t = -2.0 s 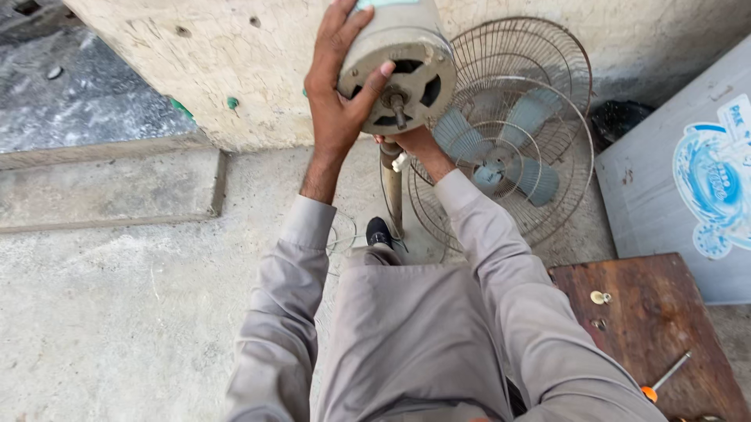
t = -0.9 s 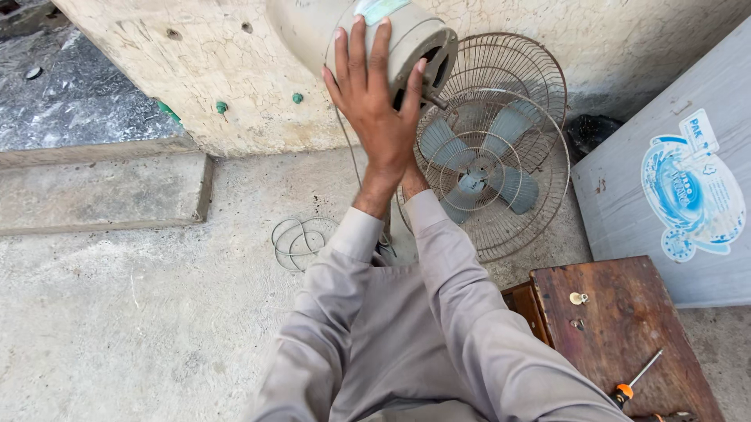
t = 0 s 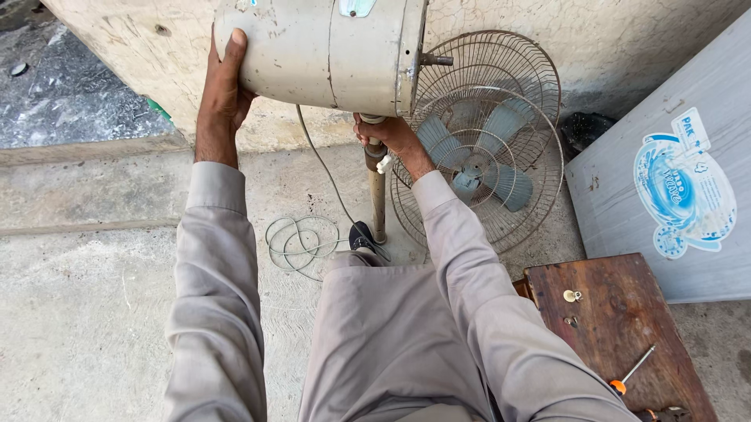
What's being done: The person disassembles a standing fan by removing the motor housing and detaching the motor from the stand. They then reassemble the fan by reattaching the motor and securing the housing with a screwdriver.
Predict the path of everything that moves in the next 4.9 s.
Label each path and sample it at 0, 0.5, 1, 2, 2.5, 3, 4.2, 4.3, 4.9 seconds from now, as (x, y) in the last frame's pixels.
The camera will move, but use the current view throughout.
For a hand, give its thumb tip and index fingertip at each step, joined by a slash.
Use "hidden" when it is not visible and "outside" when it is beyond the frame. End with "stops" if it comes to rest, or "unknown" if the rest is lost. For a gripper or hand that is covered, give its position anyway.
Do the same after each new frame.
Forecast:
beige pedestal fan motor head: (323, 49) (334, 57) (336, 54) (322, 72) (312, 67) (294, 81) (332, 65) (330, 66) (333, 71)
left hand: (239, 47)/(229, 17) (272, 78)/(210, 27) (269, 72)/(216, 22) (243, 68)/(206, 40) (235, 66)/(198, 29) (227, 65)/(197, 39) (248, 55)/(231, 25) (245, 51)/(235, 25) (254, 48)/(237, 19)
right hand: (357, 132)/(361, 127) (361, 124)/(363, 118) (361, 127)/(364, 123) (356, 99)/(371, 91) (352, 108)/(362, 94) (357, 107)/(365, 100) (371, 125)/(375, 123) (369, 121)/(374, 122) (368, 108)/(379, 100)

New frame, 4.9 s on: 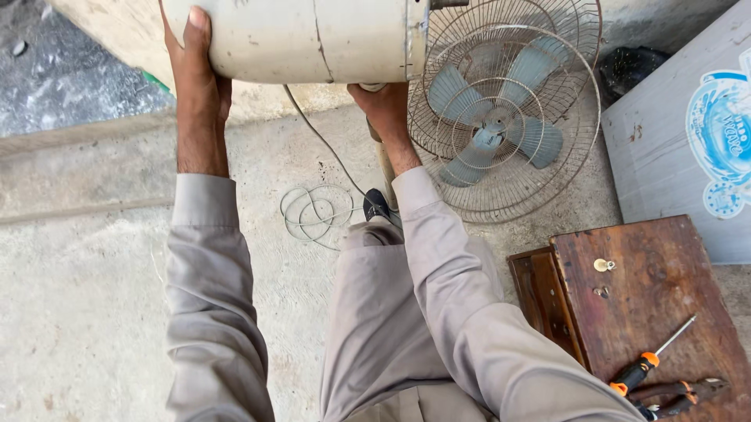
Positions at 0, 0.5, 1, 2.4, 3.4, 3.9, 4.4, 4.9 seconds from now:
beige pedestal fan motor head: (299, 30) (304, 23) (309, 35) (284, 37) (362, 56) (354, 56) (340, 54) (344, 49)
left hand: (194, 14)/outside (191, 7)/outside (186, 5)/outside (260, 65)/(141, 47) (282, 28)/(277, 9) (297, 15)/(318, 12) (329, 58)/(348, 51) (383, 108)/(372, 81)
right hand: (348, 72)/(361, 60) (348, 85)/(354, 80) (345, 91)/(348, 93) unknown

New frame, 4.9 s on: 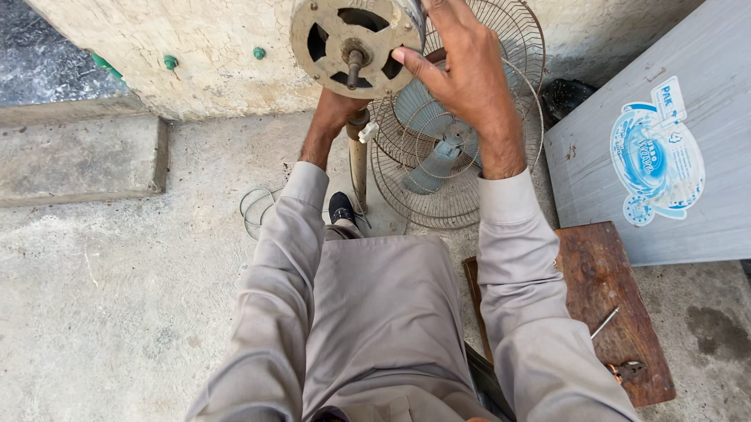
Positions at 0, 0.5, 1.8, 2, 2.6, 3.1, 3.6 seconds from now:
beige pedestal fan motor head: (358, 33) (326, 14) (330, 31) (334, 43) (360, 56) (347, 23) hidden
left hand: (378, 95)/(369, 71) (385, 92)/(381, 81) (368, 111)/(367, 108) (372, 113)/(374, 108) (386, 140)/(390, 125) (379, 129)/(381, 116) (374, 149)/(378, 119)
right hand: (398, 55)/outside outside (350, 93)/(361, 91) (350, 92)/(364, 89) (368, 110)/(384, 103) (347, 111)/(364, 92) (341, 100)/(344, 89)

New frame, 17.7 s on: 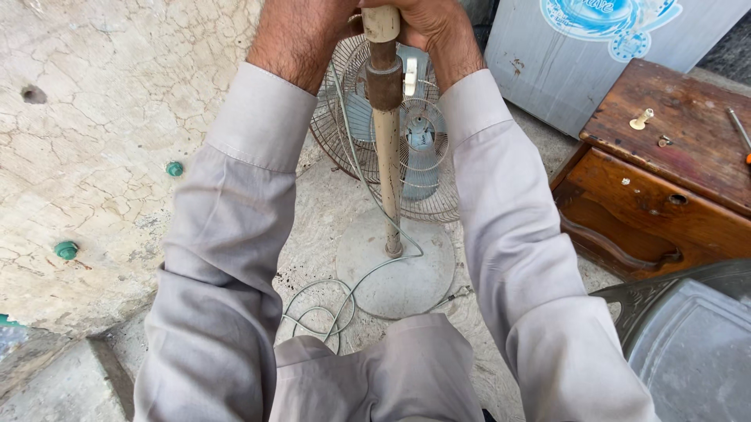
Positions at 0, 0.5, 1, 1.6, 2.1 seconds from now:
right hand: outside/(359, 9) outside/(371, 5) (377, 26)/(388, 3) unknown

